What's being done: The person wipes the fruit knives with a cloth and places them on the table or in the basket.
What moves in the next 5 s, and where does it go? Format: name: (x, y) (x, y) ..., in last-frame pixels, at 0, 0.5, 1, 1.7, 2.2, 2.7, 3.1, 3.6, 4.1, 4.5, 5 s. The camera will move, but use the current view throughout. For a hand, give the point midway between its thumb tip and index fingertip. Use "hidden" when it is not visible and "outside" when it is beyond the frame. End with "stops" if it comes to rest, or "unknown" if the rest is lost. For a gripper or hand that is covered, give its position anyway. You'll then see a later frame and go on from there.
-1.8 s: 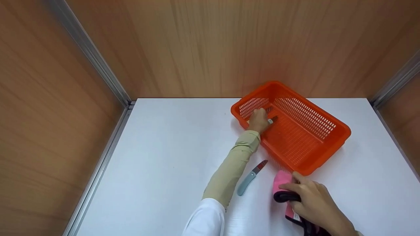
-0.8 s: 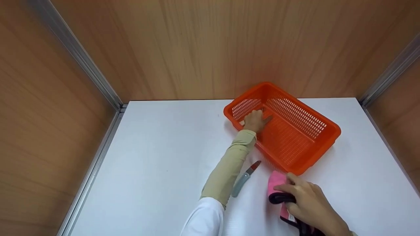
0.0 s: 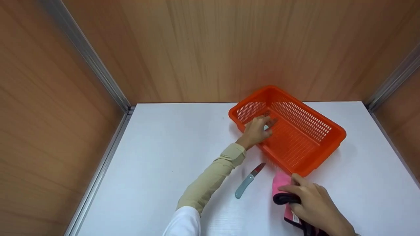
pink cloth with black trim: (285, 197) (287, 198) (288, 198) (288, 197) (285, 197) (286, 198) (286, 198) (289, 197) (290, 192) (289, 185) (272, 181)
left hand: (270, 128) (263, 137) (250, 152) (245, 181) (240, 188) (236, 185) (231, 178) (228, 176) (225, 180) (226, 187) (230, 190)
right hand: (281, 197) (282, 197) (284, 198) (284, 197) (282, 197) (283, 198) (283, 199) (287, 199) (290, 190) (289, 183) (263, 193)

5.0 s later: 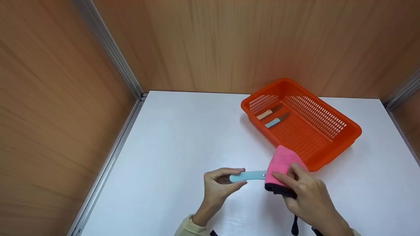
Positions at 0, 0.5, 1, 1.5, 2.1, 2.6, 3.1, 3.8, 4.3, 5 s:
light blue fruit knife: (261, 175) (259, 174) (255, 174) (249, 171) (257, 176) (253, 179) (255, 179) (247, 176) (252, 178) (254, 180)
pink cloth with black trim: (283, 172) (282, 170) (285, 172) (294, 178) (290, 173) (279, 174) (278, 176) (284, 180) (286, 175) (275, 178)
left hand: (241, 178) (237, 179) (233, 178) (227, 176) (236, 179) (238, 182) (233, 183) (225, 181) (230, 182) (232, 184)
right hand: (274, 183) (272, 184) (279, 186) (289, 182) (285, 176) (262, 187) (267, 189) (279, 184) (280, 179) (269, 187)

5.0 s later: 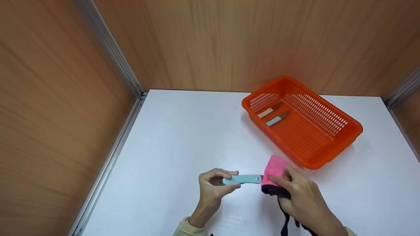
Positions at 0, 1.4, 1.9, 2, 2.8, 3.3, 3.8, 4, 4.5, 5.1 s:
light blue fruit knife: (255, 178) (253, 176) (256, 178) (256, 178) (244, 172) (242, 170) (245, 170) (247, 172) (252, 177) (251, 179)
pink cloth with black trim: (277, 176) (287, 174) (277, 173) (277, 173) (288, 178) (288, 182) (287, 181) (291, 175) (274, 169) (279, 174)
left hand: (233, 183) (232, 180) (237, 182) (236, 183) (222, 176) (220, 171) (226, 177) (229, 180) (236, 183) (230, 185)
right hand: (271, 185) (282, 177) (266, 185) (267, 185) (283, 180) (284, 183) (284, 181) (287, 175) (263, 180) (271, 182)

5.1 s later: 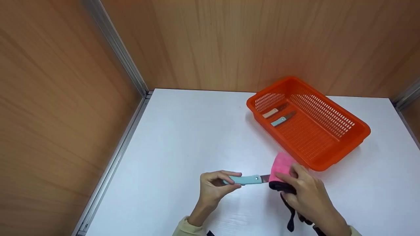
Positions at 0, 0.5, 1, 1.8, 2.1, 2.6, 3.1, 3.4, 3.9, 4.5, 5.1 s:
light blue fruit knife: (255, 179) (248, 176) (254, 181) (255, 179) (251, 178) (245, 176) (249, 177) (254, 181) (252, 180) (247, 179) (250, 178)
pink cloth with black trim: (283, 174) (292, 178) (287, 172) (276, 174) (283, 174) (291, 176) (288, 171) (277, 173) (278, 174) (288, 178) (285, 173)
left hand: (234, 185) (227, 183) (233, 185) (234, 186) (229, 185) (223, 182) (228, 181) (234, 185) (230, 184) (224, 182) (229, 181)
right hand: (276, 183) (289, 182) (280, 178) (268, 185) (276, 183) (287, 179) (282, 176) (265, 183) (269, 183) (283, 182) (278, 179)

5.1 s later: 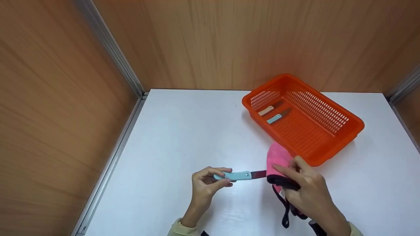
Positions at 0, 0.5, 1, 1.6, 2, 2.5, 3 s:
light blue fruit knife: (245, 175) (251, 181) (243, 173) (263, 145) (277, 120) (292, 115) (293, 119)
pink cloth with black trim: (280, 170) (272, 175) (287, 180) (301, 192) (314, 193) (328, 193) (342, 196)
left hand: (224, 179) (229, 185) (222, 179) (249, 153) (269, 125) (290, 116) (289, 120)
right hand: (273, 176) (265, 185) (282, 184) (296, 194) (310, 196) (324, 195) (341, 196)

